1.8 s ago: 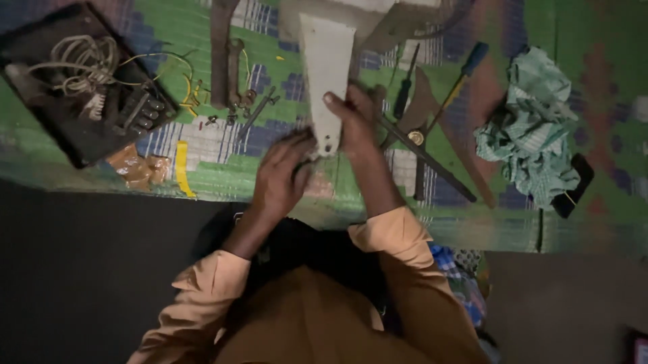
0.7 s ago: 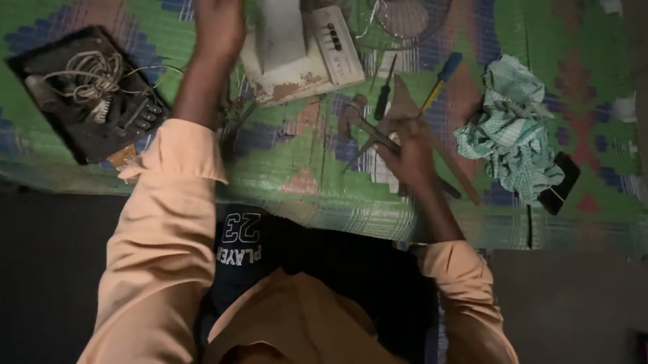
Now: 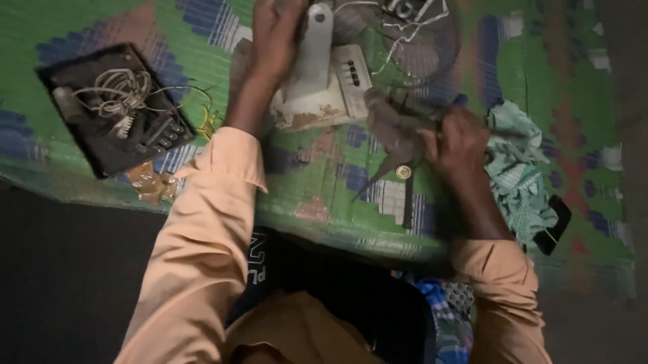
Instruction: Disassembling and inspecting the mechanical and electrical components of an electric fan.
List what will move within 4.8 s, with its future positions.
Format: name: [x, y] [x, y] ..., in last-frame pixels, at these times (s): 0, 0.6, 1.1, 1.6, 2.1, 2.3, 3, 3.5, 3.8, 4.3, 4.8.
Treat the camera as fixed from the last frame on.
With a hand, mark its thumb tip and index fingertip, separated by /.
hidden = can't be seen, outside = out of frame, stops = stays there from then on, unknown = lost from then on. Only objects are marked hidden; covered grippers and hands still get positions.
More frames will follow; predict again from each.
white fan stand with switch base: [317, 81] [309, 76] [308, 72] [315, 73] [319, 77] [316, 79] [314, 78] [310, 76] [313, 76] [314, 76] [318, 77]
claw hammer: [415, 121] [377, 55] [379, 69] [370, 132] [368, 129] [375, 111] [385, 74] [387, 86] [392, 93] [404, 144] [406, 153]
left hand: [302, 2]/[304, 2] outside/[306, 4] outside outside [325, 9]/[325, 9] [327, 13]/[326, 15] [319, 8]/[319, 8] stops
right hand: [420, 128]/[439, 123] [374, 56]/[400, 58] [371, 70]/[400, 61] [358, 139]/[374, 133] [363, 136]/[373, 127] [371, 112]/[386, 102] [384, 78]/[403, 76] [378, 89]/[407, 80] [388, 102]/[404, 94] [392, 144]/[402, 136] [392, 154]/[407, 148]

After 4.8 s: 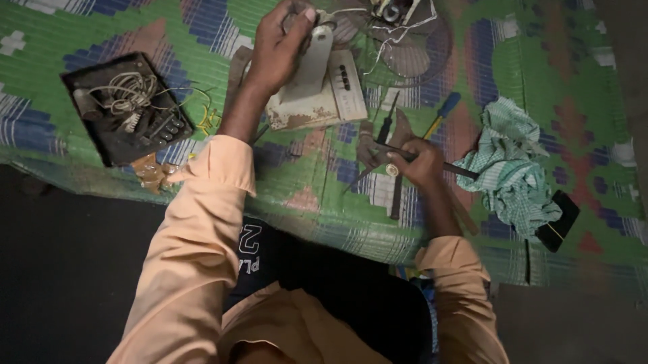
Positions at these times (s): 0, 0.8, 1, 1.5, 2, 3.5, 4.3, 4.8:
white fan stand with switch base: [312, 82] [313, 87] [309, 89] [318, 89] [313, 114] [324, 156] [319, 148] [321, 149]
claw hammer: [403, 154] [381, 126] [387, 95] [395, 134] [413, 168] stops
thin metal punch rod: [260, 133] [260, 133] [260, 133] [260, 133] [260, 133] [260, 133] [260, 133] [208, 157]
left hand: [306, 14]/[309, 21] [315, 41]/[316, 40] [313, 42]/[315, 41] [338, 84]/[330, 63] [348, 172]/[338, 144] [276, 228]/[324, 215] [295, 227]/[331, 224] [296, 229]/[334, 229]
right hand: [390, 155]/[405, 148] [370, 133]/[397, 117] [378, 102]/[403, 95] [387, 138]/[403, 129] [403, 156]/[418, 147] [384, 225]/[385, 219] [261, 169]/[248, 154] [252, 176]/[242, 167]

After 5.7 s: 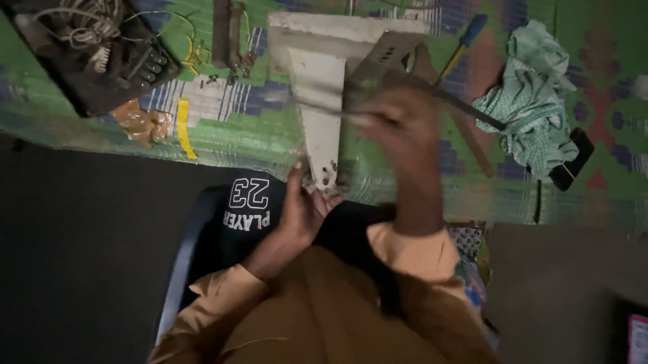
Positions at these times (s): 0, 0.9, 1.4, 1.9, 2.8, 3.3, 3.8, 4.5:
white fan stand with switch base: [326, 76] [332, 61] [334, 76] outside outside outside outside outside
thin metal punch rod: [324, 108] [349, 144] [357, 88] outside [342, 49] [334, 51] [335, 55] [330, 42]
left hand: [297, 166]/[332, 166] [316, 159]/[319, 150] [341, 178]/[330, 157] [347, 80]/[332, 54] [345, 84]/[330, 43] [338, 81]/[323, 39] [336, 74]/[332, 55] [334, 75]/[333, 67]
right hand: [359, 121]/[370, 108] [340, 162]/[338, 152] [361, 97]/[350, 99] outside [340, 65]/[336, 60] [331, 69]/[333, 63] [334, 73]/[337, 68] [414, 63]/[420, 47]

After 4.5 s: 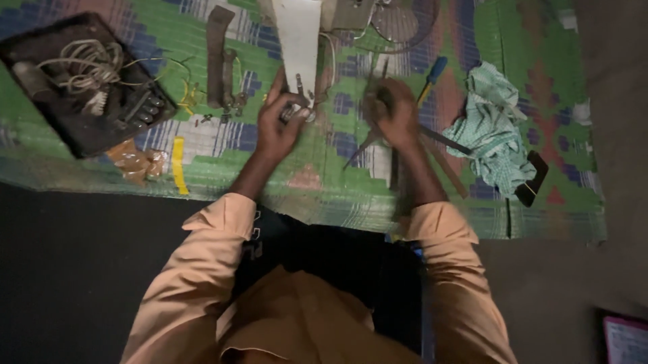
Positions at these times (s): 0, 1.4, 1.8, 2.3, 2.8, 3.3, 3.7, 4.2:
claw hammer: [410, 125] [387, 91] [387, 102] [391, 102] [391, 108] [394, 88] [395, 91] [396, 93]
thin metal punch rod: [300, 87] [311, 96] [310, 103] [309, 100] [309, 100] [320, 98] [320, 100] [321, 105]
right hand: [374, 99]/[378, 86] [360, 98]/[369, 104] [356, 99]/[359, 99] [367, 100]/[375, 93] [364, 107]/[368, 98] [372, 89]/[373, 81] [374, 97]/[383, 101] [372, 101]/[383, 89]

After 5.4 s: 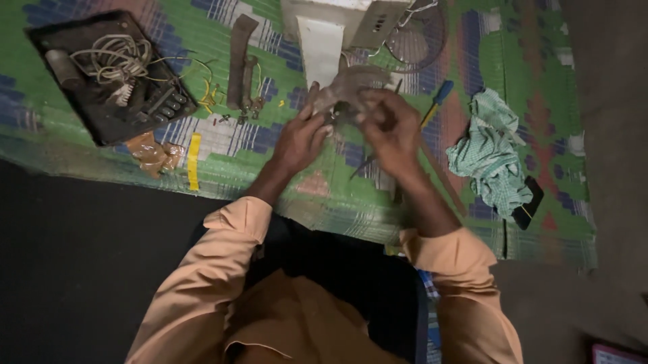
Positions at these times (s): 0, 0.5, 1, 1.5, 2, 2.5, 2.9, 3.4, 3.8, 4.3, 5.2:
claw hammer: [377, 111] [397, 140] [404, 140] [410, 124] [401, 142] stops
thin metal punch rod: [333, 116] [326, 117] [329, 120] [327, 116] [329, 122] [327, 122] [323, 122] [319, 120] [313, 123] [292, 121] [295, 124]
left hand: [327, 129]/[327, 115] [324, 129]/[324, 115] [326, 128]/[324, 121] [318, 122]/[319, 121] [326, 130]/[323, 125] [322, 130]/[326, 125] [322, 126]/[326, 115] [316, 125]/[326, 110] [313, 121]/[319, 118] [307, 123]/[319, 111] [309, 126]/[322, 103]
right hand: [360, 121]/[364, 99] [375, 134]/[371, 127] [385, 131]/[386, 122] [398, 129]/[402, 114] [375, 138]/[374, 132] [383, 139]/[384, 131] [381, 144]/[384, 134] [383, 124]/[384, 115] [330, 118]/[321, 115] [312, 136]/[322, 116] [313, 132]/[334, 100]

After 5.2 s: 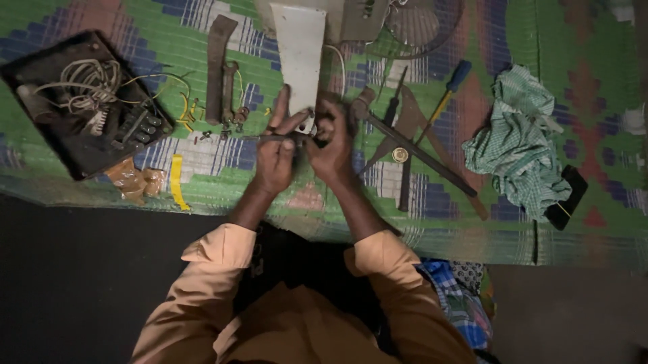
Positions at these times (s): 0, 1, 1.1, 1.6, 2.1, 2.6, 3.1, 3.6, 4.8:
white fan stand with switch base: [307, 33] [304, 31] [305, 32] [304, 32] [309, 44] [308, 50] [308, 50] [301, 51] [327, 11]
thin metal punch rod: [275, 136] [272, 138] [274, 138] [275, 139] [270, 126] [246, 127] [240, 125] [242, 108] hidden
left hand: [287, 139]/[305, 109] [289, 139]/[304, 108] [290, 137]/[304, 108] [290, 141]/[302, 108] [281, 128]/[290, 101] [265, 132]/[260, 141] [237, 139]/[224, 125] [300, 158]/[276, 116] [310, 26]/[290, 4]
right hand: [306, 136]/[324, 101] [306, 136]/[322, 100] [305, 136]/[321, 101] [300, 135]/[317, 101] [320, 129]/[328, 114] [318, 128]/[326, 115] [316, 130]/[324, 117] [321, 126]/[323, 114] [335, 123]/[334, 112]

